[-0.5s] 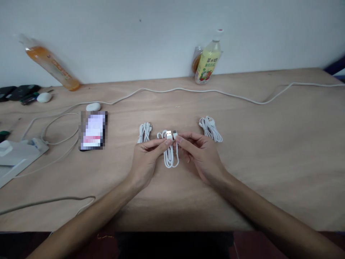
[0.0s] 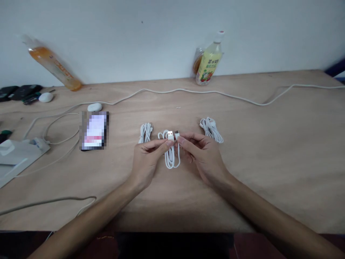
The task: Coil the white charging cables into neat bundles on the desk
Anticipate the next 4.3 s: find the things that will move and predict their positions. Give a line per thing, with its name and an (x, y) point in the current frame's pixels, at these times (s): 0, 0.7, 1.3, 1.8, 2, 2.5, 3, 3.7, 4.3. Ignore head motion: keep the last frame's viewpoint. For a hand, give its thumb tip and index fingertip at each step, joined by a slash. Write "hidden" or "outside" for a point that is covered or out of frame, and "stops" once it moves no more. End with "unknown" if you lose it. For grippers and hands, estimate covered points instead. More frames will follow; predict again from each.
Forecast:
left hand: (175, 141)/(173, 139) (174, 142)/(172, 140) (175, 142)/(173, 140) (180, 146)/(172, 144) (179, 145)/(172, 142) (174, 139)/(180, 143) (172, 137)/(180, 142) (179, 142)/(186, 148) (176, 140)/(184, 139)
right hand: (176, 138)/(174, 139) (175, 138)/(175, 138) (175, 137)/(175, 140) (175, 139)/(176, 140) (175, 138)/(181, 142) (172, 141)/(180, 143) (173, 138)/(173, 140) (173, 141)/(176, 142) (175, 139)/(178, 142)

